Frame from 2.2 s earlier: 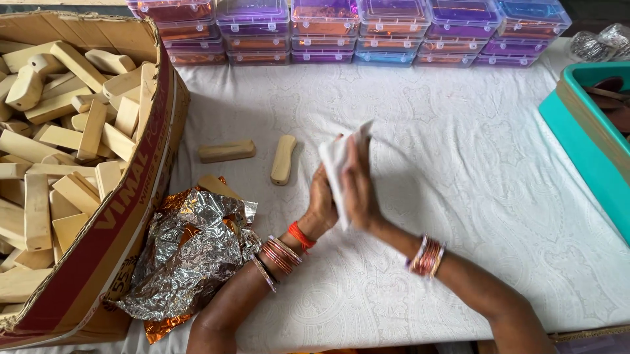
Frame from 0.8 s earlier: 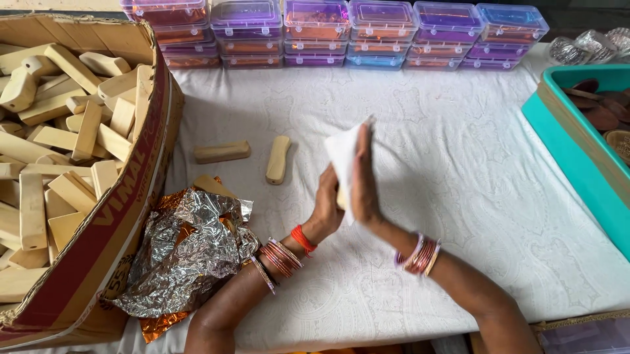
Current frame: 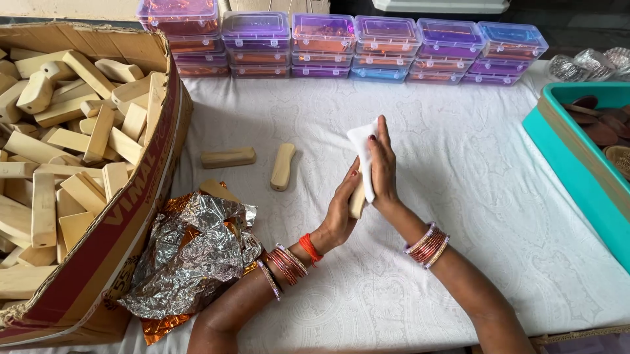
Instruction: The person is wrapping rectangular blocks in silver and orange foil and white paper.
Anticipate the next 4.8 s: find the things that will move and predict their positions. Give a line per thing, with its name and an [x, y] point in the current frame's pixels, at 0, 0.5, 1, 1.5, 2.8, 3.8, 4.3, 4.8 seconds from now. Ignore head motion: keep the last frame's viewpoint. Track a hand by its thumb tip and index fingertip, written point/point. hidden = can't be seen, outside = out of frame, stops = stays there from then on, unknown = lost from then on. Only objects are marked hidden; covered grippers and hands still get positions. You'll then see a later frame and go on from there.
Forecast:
white cloth: [363, 152] [352, 163] [324, 206] [359, 167] [342, 182] [375, 160] [478, 148] [470, 171]
pale wooden block: [357, 200] [343, 181] [329, 162] [345, 179] [345, 151] [374, 206] [329, 223] [265, 248]
left hand: [354, 176]/[362, 161] [342, 175]/[350, 162] [313, 159]/[325, 142] [354, 172]/[356, 148] [342, 157]/[338, 138] [368, 184]/[373, 168] [367, 212]/[374, 196] [272, 217]/[278, 204]
right hand: [371, 142]/[383, 117] [357, 155]/[371, 131] [329, 214]/[342, 180] [366, 163]/[371, 146] [357, 179]/[364, 154] [391, 154]/[403, 134] [493, 149]/[521, 129] [387, 162]/[380, 150]

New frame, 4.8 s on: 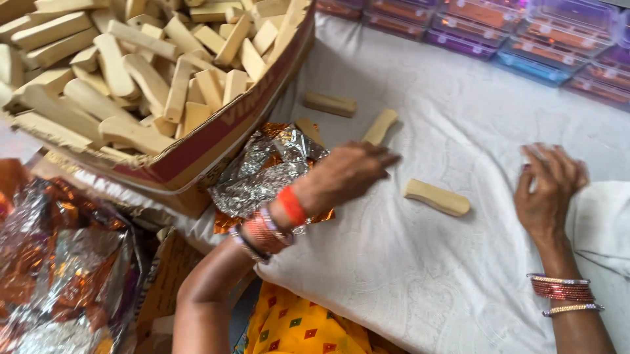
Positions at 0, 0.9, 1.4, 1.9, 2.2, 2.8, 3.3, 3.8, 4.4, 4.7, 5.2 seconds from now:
pale wooden block: [437, 198] [437, 198] [437, 198] [437, 198] [437, 198] [437, 198] [497, 207] [587, 179] [583, 202] stops
silver and orange foil sheet: [266, 172] [290, 146] [339, 117] [444, 151] [452, 163] [467, 154] [512, 115] [469, 147] [449, 208] [457, 213] [450, 225]
left hand: [387, 171]/[397, 162] [284, 211]/[293, 191] [301, 198]/[301, 175] [294, 172]/[302, 146] [425, 218]/[442, 182] [493, 199]/[483, 200] [503, 68]/[507, 57] [437, 177]/[428, 158] [422, 220]/[419, 199] [481, 201]/[463, 188] [477, 236]/[494, 213]
right hand: [529, 170]/[528, 154] [316, 134]/[304, 118] [354, 80]/[342, 75] [505, 150]/[504, 144] [520, 170]/[522, 161] [542, 172]/[527, 169] [449, 218]/[456, 193] [555, 184]/[574, 168] [538, 215]/[563, 176] [447, 285]/[454, 230] [438, 346]/[429, 285]

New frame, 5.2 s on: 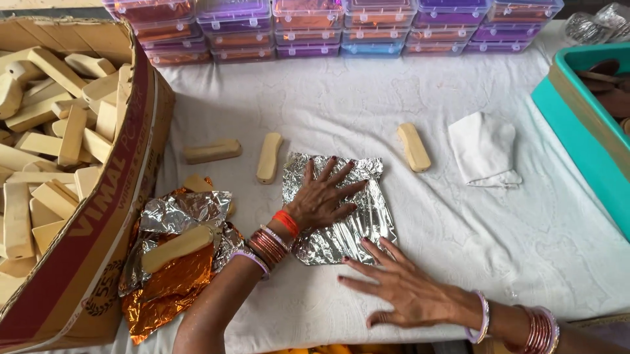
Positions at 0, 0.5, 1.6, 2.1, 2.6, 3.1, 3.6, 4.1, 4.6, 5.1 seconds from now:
pale wooden block: [413, 148] [413, 148] [413, 148] [410, 143] [340, 167] [348, 173] [331, 194] [334, 190] [335, 196] [335, 196]
pale wooden block: [269, 157] [269, 157] [269, 157] [269, 157] [269, 157] [269, 157] [269, 157] [269, 157] [260, 162] [352, 116]
left hand: [360, 207]/[368, 180] [371, 205]/[364, 176] [358, 194]/[363, 171] [368, 199]/[366, 171] [372, 208]/[368, 180] [347, 202]/[347, 180] [307, 199]/[308, 167] stops
right hand: [368, 319]/[340, 271] [371, 171]/[379, 167] [366, 259]/[349, 226] [408, 151]/[424, 123] [361, 181]/[360, 146] [365, 184]/[367, 160] [351, 202]/[341, 179] [359, 198]/[351, 180] [285, 167]/[251, 145] [344, 134]/[345, 120]

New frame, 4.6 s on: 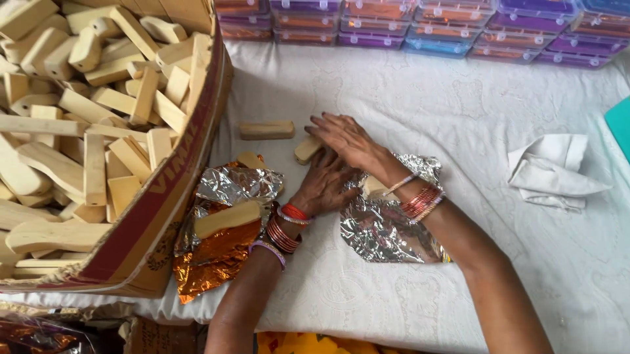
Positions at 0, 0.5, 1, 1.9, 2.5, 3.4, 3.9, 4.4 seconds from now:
pale wooden block: [310, 147] [417, 112] [436, 162] [439, 160] [415, 166] [406, 182] stops
left hand: [361, 190]/[365, 159] [360, 190]/[363, 158] [360, 173]/[359, 143] [352, 164]/[352, 147] [391, 192]/[391, 160] [385, 200]/[384, 164] [380, 199]/[381, 162] [380, 195]/[381, 164]
right hand: [338, 154]/[310, 127] [413, 128]/[413, 114] [436, 185]/[436, 138] [435, 181]/[473, 123] [419, 178]/[448, 142] [425, 201]/[427, 163] [427, 200]/[421, 166] [425, 200]/[419, 167]

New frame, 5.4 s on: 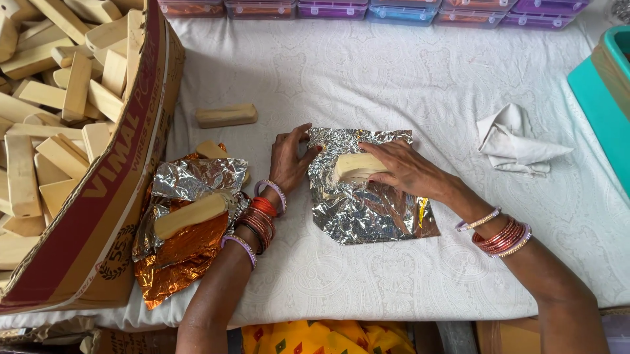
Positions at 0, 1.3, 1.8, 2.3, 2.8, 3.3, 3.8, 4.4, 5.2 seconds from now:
pale wooden block: [360, 165] [390, 174] stops
silver and orange foil sheet: [370, 190] [367, 188] [372, 196] [369, 195] [369, 195] [367, 192] [358, 194] [360, 195] [370, 198]
left hand: [321, 148]/[310, 125] [319, 132]/[319, 128] [370, 165]/[358, 131] [368, 173]/[365, 160] [359, 167]/[362, 162] [358, 169]/[360, 161] [355, 168]/[360, 160] [355, 172]/[360, 161] [359, 179]/[360, 164]
right hand: [372, 185]/[360, 146] [383, 143]/[378, 131] [392, 157]/[388, 147] [408, 157]/[394, 142] [431, 162]/[425, 156] [408, 172]/[396, 137] [413, 167]/[410, 155] [407, 168]/[405, 163] [390, 176]/[385, 153]

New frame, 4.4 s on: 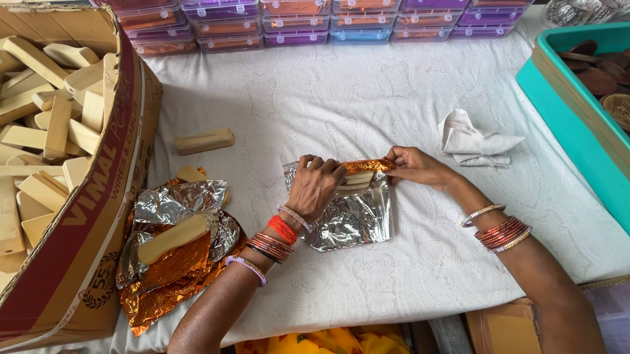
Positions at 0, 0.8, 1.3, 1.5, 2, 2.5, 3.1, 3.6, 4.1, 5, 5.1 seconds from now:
pale wooden block: [353, 187] [353, 187] [353, 187] [353, 187] [353, 187] [353, 187] [355, 179] [370, 177] [388, 181] hidden hidden
pale wooden block: [355, 179] [355, 179] [355, 179] [355, 179] [355, 179] [355, 179] [358, 173] [377, 169] hidden hidden hidden
silver and orange foil sheet: [345, 205] [353, 206] [348, 203] [345, 202] [348, 204] [350, 204] [348, 201] [356, 198] stops
left hand: [336, 183]/[339, 172] [341, 190]/[340, 175] [332, 184]/[337, 176] [297, 183]/[304, 178] [340, 152]/[343, 140] [341, 176]/[336, 166] [342, 174]/[337, 170] [344, 173]/[339, 168] [348, 177]/[342, 170] [351, 195]/[344, 177] [351, 194]/[343, 176]
right hand: [385, 174]/[383, 169] [367, 184]/[360, 162] [365, 181]/[355, 178] [368, 180]/[355, 177] [367, 182]/[357, 177] [369, 187]/[358, 178] [393, 217]/[378, 209] [358, 263]/[336, 232] [359, 271]/[337, 242] [357, 285]/[335, 248] [357, 279]/[337, 245]

